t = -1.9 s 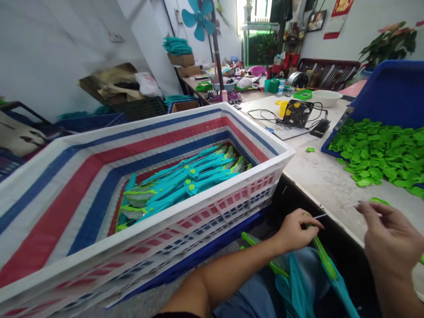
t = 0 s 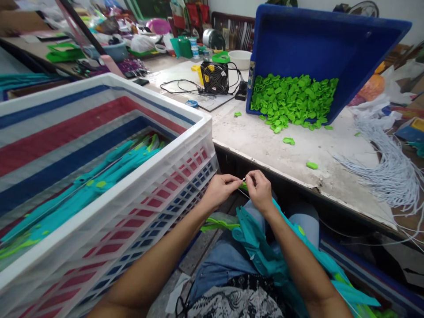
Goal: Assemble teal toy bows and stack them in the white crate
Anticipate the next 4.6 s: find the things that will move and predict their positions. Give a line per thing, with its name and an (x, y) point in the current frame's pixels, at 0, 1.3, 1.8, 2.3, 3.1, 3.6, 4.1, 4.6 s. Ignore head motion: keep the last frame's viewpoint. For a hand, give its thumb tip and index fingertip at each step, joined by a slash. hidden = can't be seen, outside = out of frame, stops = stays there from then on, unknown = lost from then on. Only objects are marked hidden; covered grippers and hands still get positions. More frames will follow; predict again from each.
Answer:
teal toy bow: (298, 238) (299, 222) (296, 176) (285, 136) (170, 104) hidden outside hidden
teal toy bow: (268, 247) (268, 247) (268, 247) (268, 247) (268, 247) (268, 247) (288, 254) (274, 247)
white elastic string: (244, 180) (268, 227) hidden hidden hidden hidden hidden hidden
left hand: (243, 181)/(244, 184) (274, 206)/(275, 196) unknown
right hand: (247, 175)/(245, 180) (378, 273)/(378, 250) outside outside (219, 231)/(216, 200) unknown

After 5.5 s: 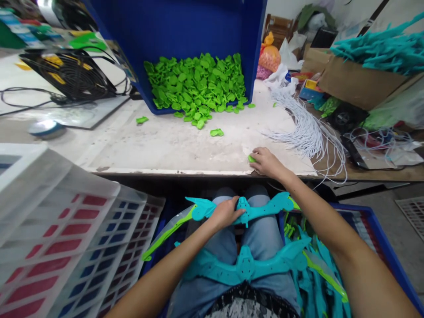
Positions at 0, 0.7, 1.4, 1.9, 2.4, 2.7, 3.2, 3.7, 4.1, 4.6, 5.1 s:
green plastic cap: (252, 159) (243, 210) (243, 213) (244, 212) hidden hidden hidden hidden hidden hidden hidden
green plastic cap: hidden hidden hidden hidden hidden (252, 148) (259, 156) (249, 209) (247, 211) (246, 213) (248, 206)
green plastic cap: (217, 133) (217, 133) (217, 133) (213, 132) (234, 143) (242, 144) stops
left hand: (244, 210)/(241, 198) (244, 203)/(246, 203) (245, 207)/(244, 202) (246, 218)/(245, 200) (243, 218)/(248, 205) (247, 204)/(245, 201) (249, 200)/(245, 203) (250, 199)/(247, 205) (248, 207)/(248, 201) (248, 208)/(247, 198) (242, 278)/(249, 249)
right hand: (251, 163)/(249, 159) (244, 216)/(240, 209) (242, 215)/(242, 198) (218, 136)/(214, 135) (236, 142)/(234, 143) (255, 146)/(253, 143) (264, 158)/(259, 157) (250, 215)/(245, 211) (248, 213)/(246, 207) (246, 214)/(247, 199) (238, 145)/(241, 145)

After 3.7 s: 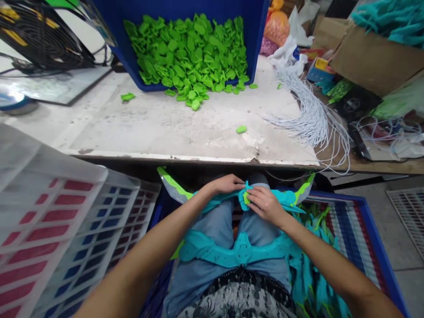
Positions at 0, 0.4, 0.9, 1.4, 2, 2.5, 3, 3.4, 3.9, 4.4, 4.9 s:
teal toy bow: (242, 251) (242, 251) (242, 251) (243, 249) (249, 225) (247, 228) (248, 224) (243, 239) (240, 236) (239, 240) (238, 242)
green plastic cap: (241, 129) (241, 129) (241, 129) (239, 129) (265, 222) (248, 233) (247, 229) hidden hidden hidden hidden
green plastic cap: hidden hidden hidden hidden hidden hidden hidden hidden (193, 102) (235, 143) (241, 243)
left hand: (248, 187)/(245, 193) (246, 195)/(245, 189) (245, 197)/(245, 186) (238, 262)/(245, 235) (249, 229)/(245, 224) (249, 224)/(244, 220) (250, 232)/(244, 221) (236, 249)/(250, 235) (240, 245)/(238, 220) (238, 243)/(242, 218) (240, 232)/(243, 231)
right hand: (248, 204)/(243, 199) (246, 201)/(243, 195) (244, 202)/(245, 187) (237, 130)/(240, 131) (264, 230)/(262, 221) (249, 239)/(245, 232) (245, 235)/(247, 215) (239, 181)/(234, 180) (197, 111)/(195, 112) (234, 145)/(232, 142) (243, 250)/(236, 238)

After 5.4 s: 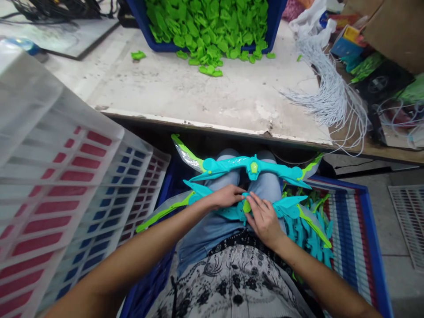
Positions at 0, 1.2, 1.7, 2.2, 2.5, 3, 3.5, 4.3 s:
teal toy bow: (253, 166) (253, 166) (253, 166) (262, 167) (259, 167) (262, 167) (249, 166) hidden
white elastic string: hidden (328, 160) (353, 155) (359, 155) (351, 154) (329, 163) (330, 169) (400, 203)
left hand: (249, 199)/(249, 201) (247, 208)/(243, 205) (302, 176)/(303, 160) (351, 175)/(343, 182) (344, 171)/(340, 179) (334, 179)/(328, 182) (288, 180)/(293, 171) unknown
right hand: (247, 213)/(245, 196) (315, 166)/(313, 166) (340, 155)/(333, 158) (327, 192)/(316, 188) (315, 196)/(306, 194) (319, 201)/(311, 200) (337, 208)/(325, 204) (369, 235)/(358, 233)

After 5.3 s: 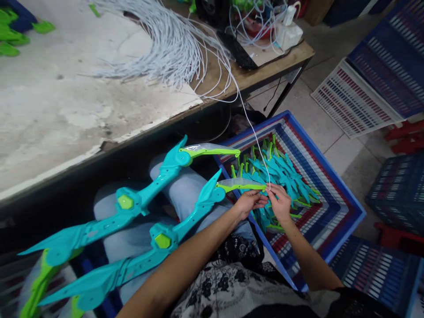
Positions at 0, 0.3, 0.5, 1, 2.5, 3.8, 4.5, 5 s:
white elastic string: (256, 140) (256, 140) (255, 140) (256, 142) (214, 228) stops
white elastic string: hidden hidden hidden hidden (217, 102) (249, 108) (238, 114) (226, 115)
right hand: (268, 189)/(264, 190) (266, 191)/(262, 192) (265, 192)/(262, 190) (263, 191)/(261, 183) (227, 101)/(228, 107) (244, 152)/(243, 154) (239, 154)/(235, 157) (238, 158)/(240, 141)

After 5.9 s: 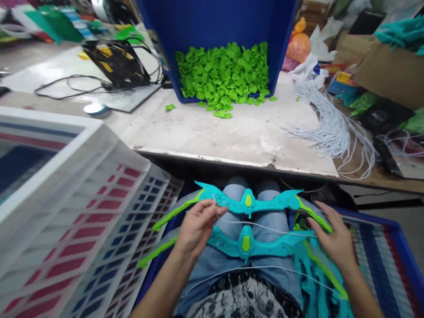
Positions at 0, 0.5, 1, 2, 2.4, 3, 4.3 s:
teal toy bow: (248, 203) (259, 198) (263, 193) (200, 192) (182, 187) (211, 196) (264, 201)
white elastic string: (265, 227) (264, 224) (229, 212) (162, 192) (167, 187) (173, 180) (260, 203)
left hand: (217, 206)/(212, 201) (191, 203)/(193, 208) (159, 187)/(164, 190) (148, 199)/(170, 187) (150, 204)/(168, 198) (167, 196)/(169, 190) (159, 181)/(161, 185)
right hand: (305, 220)/(308, 204) (239, 203)/(228, 190) (240, 198)/(233, 190) unknown

